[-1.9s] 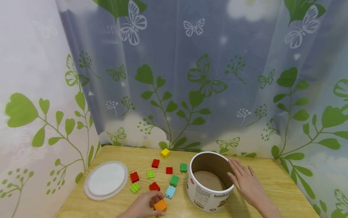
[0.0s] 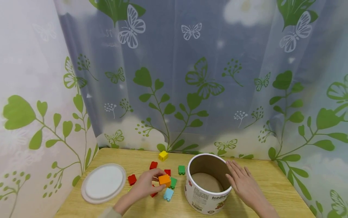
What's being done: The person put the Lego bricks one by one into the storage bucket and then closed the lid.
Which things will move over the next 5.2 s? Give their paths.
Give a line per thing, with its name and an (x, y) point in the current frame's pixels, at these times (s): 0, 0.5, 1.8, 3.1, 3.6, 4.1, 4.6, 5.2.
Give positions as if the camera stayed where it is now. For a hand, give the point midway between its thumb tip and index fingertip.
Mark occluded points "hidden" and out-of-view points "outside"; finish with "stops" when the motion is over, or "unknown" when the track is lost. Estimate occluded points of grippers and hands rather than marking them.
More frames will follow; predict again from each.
orange Lego brick: (165, 180) (170, 172) (199, 158) (210, 163) (201, 185) stops
left hand: (168, 177) (173, 169) (199, 156) (210, 160) (209, 158) (207, 154) (197, 152) (183, 158)

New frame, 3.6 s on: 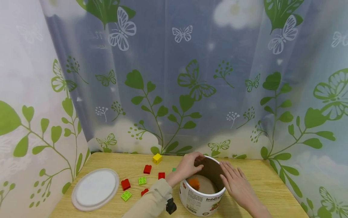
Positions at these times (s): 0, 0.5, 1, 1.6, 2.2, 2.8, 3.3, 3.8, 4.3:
light blue Lego brick: (163, 198) (163, 198) (163, 198) (163, 198) (163, 198) (163, 196) (164, 198) (164, 197) (162, 183)
left hand: (203, 159) (200, 155) (190, 154) (177, 160) (169, 176) (167, 189) (168, 193) (167, 192) (165, 179)

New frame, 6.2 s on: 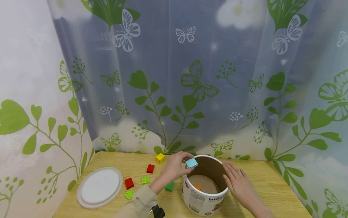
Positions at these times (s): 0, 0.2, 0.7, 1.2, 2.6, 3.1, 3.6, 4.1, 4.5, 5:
light blue Lego brick: (191, 163) (197, 163) (202, 163) (203, 165) (193, 181) stops
left hand: (192, 160) (197, 160) (203, 161) (204, 163) (196, 154) (184, 153) (178, 161) (174, 174) (172, 179) (172, 182)

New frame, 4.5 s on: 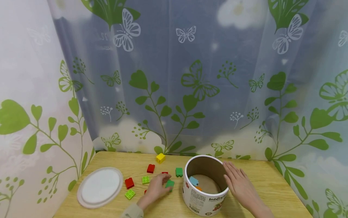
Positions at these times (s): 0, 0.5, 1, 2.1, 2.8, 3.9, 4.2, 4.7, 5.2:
green Lego brick: (170, 184) (170, 185) (169, 176) (179, 162) (198, 163) (205, 167) (214, 190) stops
left hand: (172, 179) (173, 182) (171, 174) (182, 159) (200, 161) (206, 165) (207, 160) (200, 152) (194, 151)

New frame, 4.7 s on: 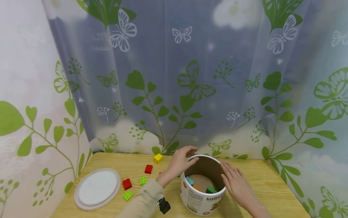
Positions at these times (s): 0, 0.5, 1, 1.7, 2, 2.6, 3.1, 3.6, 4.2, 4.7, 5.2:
green Lego brick: (176, 172) (176, 172) (176, 172) (176, 172) (177, 171) (176, 172) (174, 168) (173, 163) (180, 160) (190, 162) (201, 163)
left hand: (197, 151) (191, 151) (183, 154) (178, 164) (178, 167) (177, 170) (175, 166) (175, 161) (182, 158) (190, 160) (201, 161)

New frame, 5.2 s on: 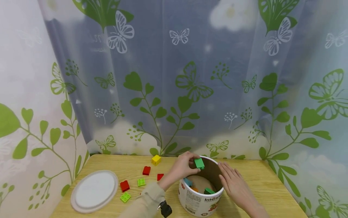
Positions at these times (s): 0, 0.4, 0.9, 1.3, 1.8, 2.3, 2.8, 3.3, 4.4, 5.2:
green Lego brick: (199, 163) (203, 166) (205, 182) stops
left hand: (199, 161) (202, 164) (202, 162) (198, 156) (183, 152) (168, 157) (159, 170) (153, 183) (150, 190) (151, 186)

